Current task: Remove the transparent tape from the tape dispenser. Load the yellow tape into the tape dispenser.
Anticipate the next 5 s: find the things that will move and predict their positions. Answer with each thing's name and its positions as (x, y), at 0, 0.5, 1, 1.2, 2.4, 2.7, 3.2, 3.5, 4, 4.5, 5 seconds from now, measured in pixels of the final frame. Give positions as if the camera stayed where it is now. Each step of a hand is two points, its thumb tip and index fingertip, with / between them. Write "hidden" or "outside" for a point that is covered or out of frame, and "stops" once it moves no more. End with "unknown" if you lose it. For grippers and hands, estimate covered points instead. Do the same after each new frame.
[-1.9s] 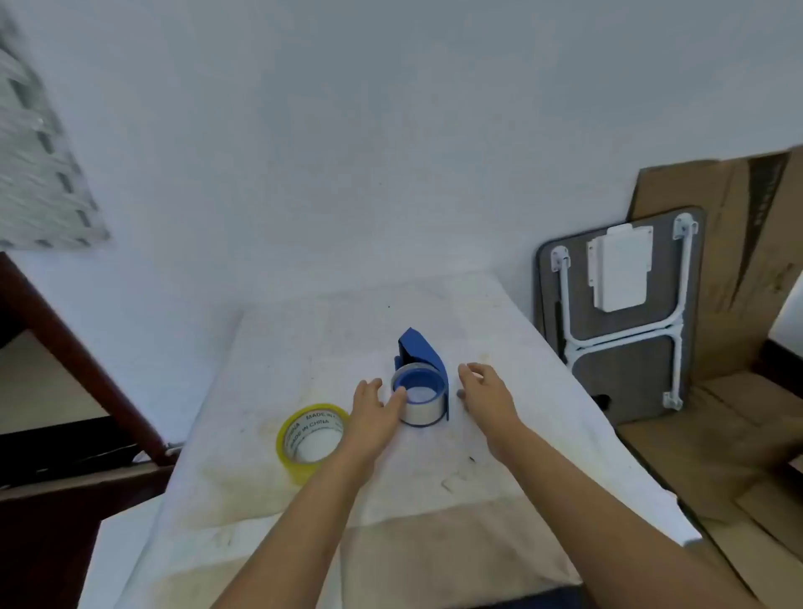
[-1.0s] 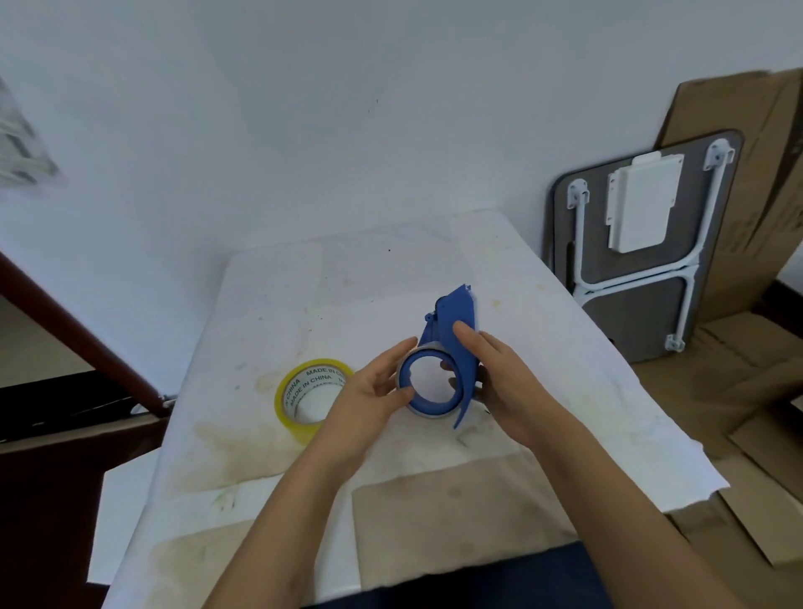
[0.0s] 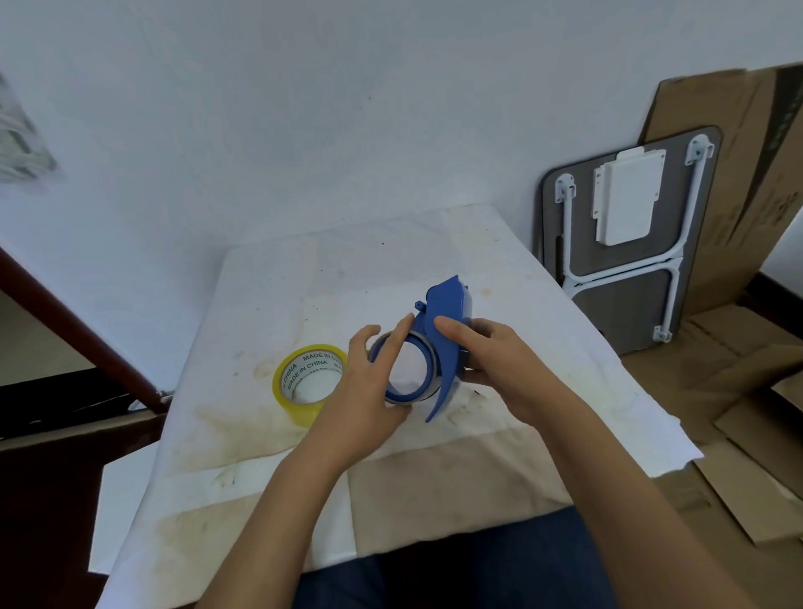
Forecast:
blue tape dispenser: (442, 342) (447, 330) (451, 336) (460, 331) (419, 335) (438, 347) (477, 352) (480, 353) (463, 361) stops
transparent tape roll: (404, 368) (392, 346) (405, 350) (360, 310) (295, 320) stops
yellow tape roll: (312, 384) (312, 384) (312, 384) (312, 384) (311, 385) (320, 390) (381, 381) (389, 370) (393, 361) (400, 363) (406, 375)
left hand: (404, 404)/(406, 312) (428, 372)/(375, 294) (438, 371)/(397, 312) (399, 324)/(360, 280) (312, 364)/(284, 374) (293, 390)/(288, 382) (353, 351)/(363, 332) (375, 376)/(381, 344) (367, 367)/(359, 361) (376, 367)/(368, 363) (391, 375)/(380, 354)
right hand: (437, 319)/(438, 325) (446, 313)/(441, 313) (447, 316)/(449, 321) (461, 301)/(469, 306) (416, 310)/(426, 309) (445, 320)/(443, 317) (476, 329)/(492, 325) (473, 336)/(488, 326) (460, 342)/(460, 334) (466, 344)/(456, 339) (471, 348)/(448, 342)

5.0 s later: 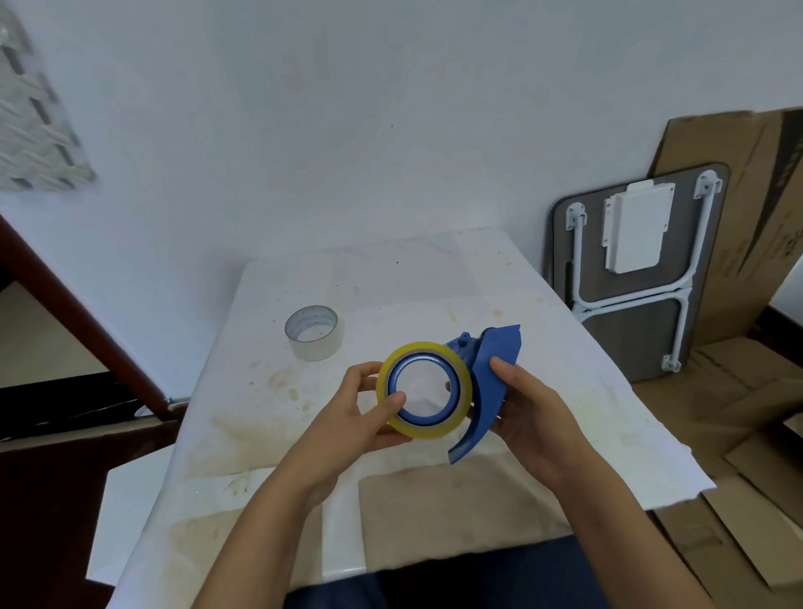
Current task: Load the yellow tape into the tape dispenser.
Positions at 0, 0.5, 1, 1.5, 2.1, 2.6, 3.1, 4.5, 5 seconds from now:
blue tape dispenser: (481, 383) (474, 400) (427, 349) (424, 345) (431, 350) (432, 364) (440, 370) (443, 392) (445, 400)
yellow tape roll: (424, 389) (434, 433) (417, 401) (411, 399) (420, 406) (429, 419) (433, 425) (442, 440) (444, 448)
left hand: (407, 389)/(396, 369) (408, 378)/(433, 407) (425, 385)/(431, 372) (424, 384)/(426, 371) (423, 394)/(428, 383) (438, 392)/(425, 348) (444, 416)/(444, 362) (441, 401)/(444, 353) (441, 409)/(446, 355)
right hand: (486, 366)/(463, 360) (490, 377)/(455, 356) (442, 359)/(443, 354) (436, 352)/(436, 354) (453, 345)/(457, 354) (450, 345)/(457, 351) (461, 333)/(464, 340) (460, 316)/(464, 324) (461, 307)/(464, 319)

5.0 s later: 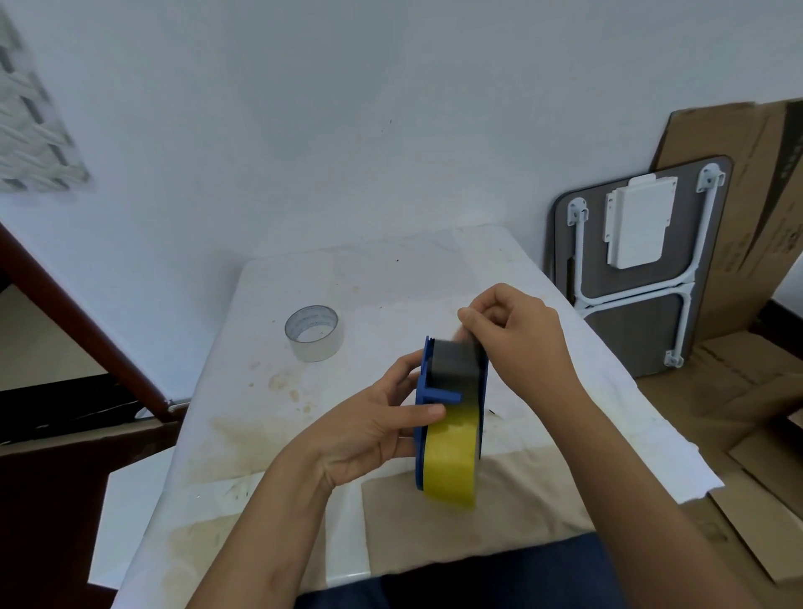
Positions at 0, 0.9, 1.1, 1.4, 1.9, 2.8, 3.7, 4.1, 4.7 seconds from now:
blue tape dispenser: (449, 402) (445, 407) (444, 405) (441, 398) (433, 365) (453, 333) (437, 291) (429, 305) (425, 297)
yellow tape roll: (450, 453) (439, 453) (437, 457) (437, 459) (443, 427) (446, 376) (444, 321) (434, 335) (429, 326)
left hand: (446, 411)/(449, 356) (435, 424)/(447, 355) (433, 420)/(446, 355) (428, 409)/(442, 354) (422, 370)/(438, 347) (442, 363)/(427, 336) (384, 324)/(382, 312) (385, 313)/(385, 303) (387, 309)/(388, 301)
right hand: (465, 306)/(467, 319) (460, 346)/(463, 338) (460, 349)/(454, 345) (456, 348)/(439, 349) (472, 323)/(436, 336) (462, 363)/(470, 291) (456, 296)/(426, 258) (447, 319)/(426, 285) (429, 313)/(428, 275)

